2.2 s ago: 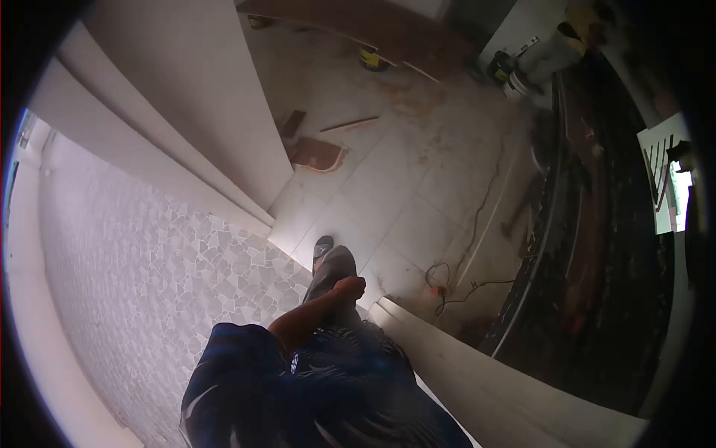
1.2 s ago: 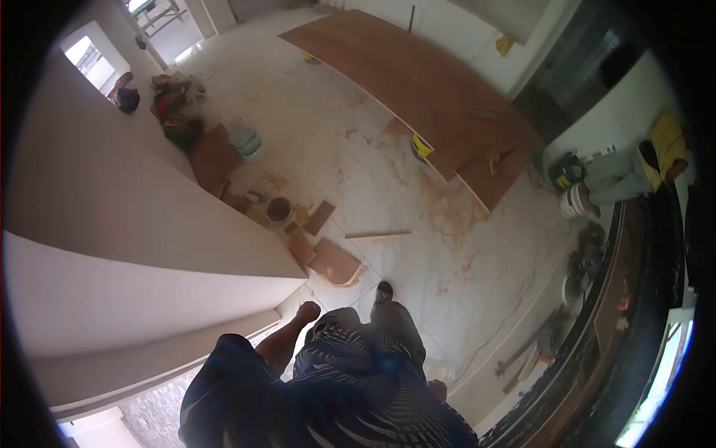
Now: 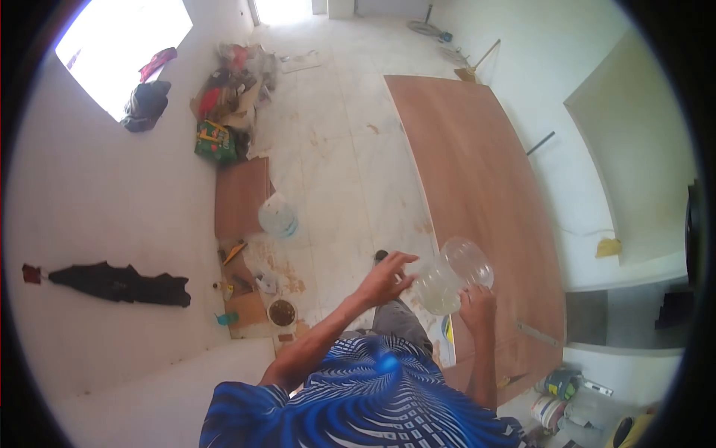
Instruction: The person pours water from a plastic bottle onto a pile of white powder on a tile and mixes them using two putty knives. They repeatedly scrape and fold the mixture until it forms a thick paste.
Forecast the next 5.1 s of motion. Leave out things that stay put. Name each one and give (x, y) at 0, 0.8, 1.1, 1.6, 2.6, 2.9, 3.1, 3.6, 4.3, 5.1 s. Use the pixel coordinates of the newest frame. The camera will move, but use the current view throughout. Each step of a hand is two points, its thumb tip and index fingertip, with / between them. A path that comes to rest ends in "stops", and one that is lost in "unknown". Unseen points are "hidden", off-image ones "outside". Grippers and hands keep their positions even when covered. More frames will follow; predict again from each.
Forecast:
clear cut plastic bottle: (452, 278) (341, 57) (331, 32) (315, 10) (321, 1) (322, 1) (321, 4) (311, 9) (294, 1) (299, 5)
left hand: (412, 277)/(414, 259) (340, 66)/(335, 65) (331, 36)/(327, 36) (316, 11)/(310, 12) (319, 1)/(316, 2) outside/(318, 1) (319, 3)/(319, 5) (308, 8)/(308, 9) outside (300, 2)/(301, 2)
right hand: (461, 293)/(465, 294) (346, 66)/(347, 65) (366, 32)/(367, 31) (372, 31)/(376, 35) (367, 1)/(372, 5) outside outside outside outside (298, 1)/(293, 3)

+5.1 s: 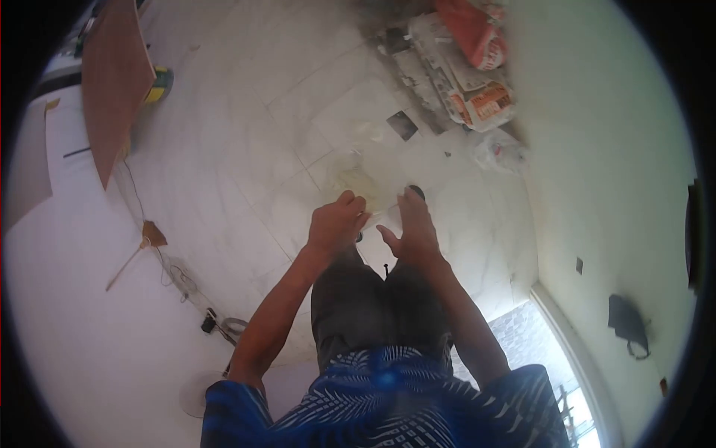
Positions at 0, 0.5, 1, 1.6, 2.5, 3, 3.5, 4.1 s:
clear cut plastic bottle: (358, 185) (391, 181) (384, 147) (384, 145) (383, 143) stops
left hand: (368, 217)/(360, 211) (385, 177)/(383, 170) (322, 123)/(321, 121) (308, 127)/(305, 128) stops
right hand: (384, 229)/(398, 198) (403, 181)/(408, 178) (391, 154)/(397, 147) (385, 151)/(391, 140) (381, 150)/(388, 139) stops

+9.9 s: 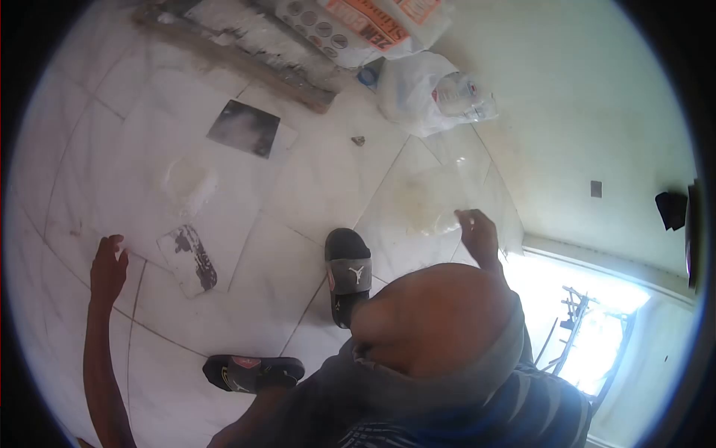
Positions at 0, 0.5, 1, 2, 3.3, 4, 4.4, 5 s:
clear cut plastic bottle: (439, 195) (423, 229) stops
dark metal putty knife: (244, 128) (244, 128) (245, 131) (243, 151) (145, 178) (184, 131) (219, 112) (231, 122)
left hand: (122, 251)/(118, 239) (166, 273)/(147, 248) (157, 274)/(136, 247) (168, 313)/(158, 291) (173, 342)/(166, 326) (171, 325)/(164, 310) (172, 314)/(166, 297) (171, 298)/(154, 287)
right hand: (460, 214)/(460, 214) (495, 158)/(511, 158) (263, 129)/(273, 102) (243, 149)/(246, 145) (138, 157)/(131, 172) (191, 116)/(183, 118) (218, 110)/(219, 103) (225, 116)/(224, 115)

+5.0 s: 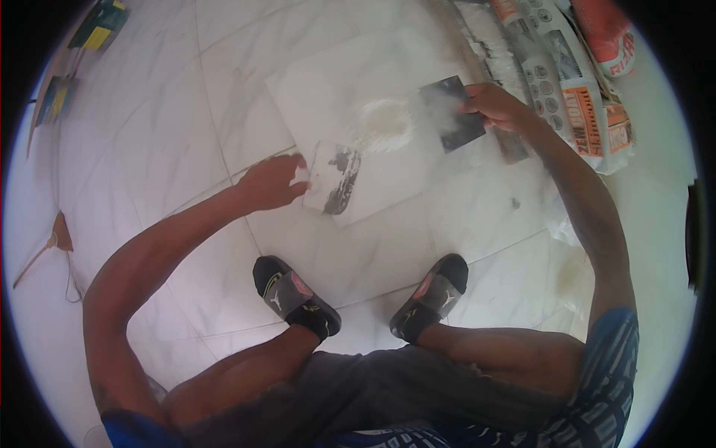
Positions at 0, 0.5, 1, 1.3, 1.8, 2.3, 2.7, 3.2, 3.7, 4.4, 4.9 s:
dark metal putty knife: (452, 113) (460, 124) (445, 129) (432, 119) (442, 136) (457, 162) (458, 150) (379, 182) (374, 165) (396, 172) (403, 134)
white plaster-stained putty knife: (332, 178) (336, 179) (328, 177) (356, 148) (363, 118) (292, 159) (307, 169) (302, 188) (291, 185) stops
left hand: (309, 187)/(296, 168) (336, 205)/(297, 170) (312, 171)/(302, 168) (339, 103)/(335, 121) (337, 99)/(340, 101) (290, 151)/(291, 144) (309, 162)/(305, 156) (311, 176)/(302, 173) (297, 173)/(289, 170) stops
right hand: (460, 106)/(457, 104) (470, 119)/(477, 116) (469, 136)/(465, 128) (461, 132)/(446, 117) (475, 150)/(456, 133) (468, 159)/(470, 159) (466, 147)/(469, 145) (404, 198)/(395, 187) (386, 180)/(384, 170) (418, 175)/(418, 174) (431, 136)/(428, 134)

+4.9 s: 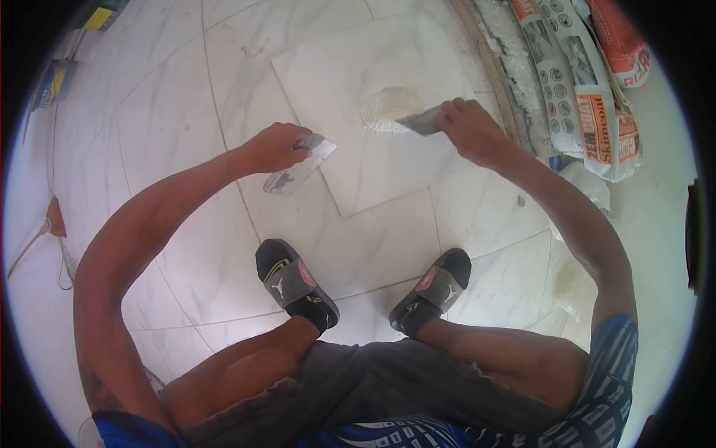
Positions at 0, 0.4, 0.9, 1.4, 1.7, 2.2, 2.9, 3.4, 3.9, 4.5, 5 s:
dark metal putty knife: (422, 122) (457, 137) (435, 144) (441, 108) (414, 57) (343, 68) (353, 78) (384, 73) (396, 54) (367, 78) (386, 91)
white plaster-stained putty knife: (300, 165) (301, 164) (300, 163) (301, 163) (298, 163) (276, 172) (264, 190) (275, 172) (291, 163) (268, 200) (283, 177)
left hand: (308, 152)/(300, 148) (308, 152)/(298, 150) (306, 153)/(301, 149) (308, 153)/(302, 149) (305, 151)/(298, 149) (282, 160)/(280, 153) (264, 177)/(262, 171) (278, 159)/(272, 157) (295, 150)/(291, 147) (269, 187)/(266, 184) (288, 165)/(280, 161)
right hand: (450, 127)/(446, 125) (465, 139)/(466, 138) (447, 162)/(444, 148) (453, 109)/(450, 106) (437, 53)/(422, 47) (361, 53)/(345, 54) (354, 63)/(343, 64) (400, 58)/(383, 60) (413, 46)/(400, 43) (372, 60)/(355, 61) (411, 73)/(392, 72)

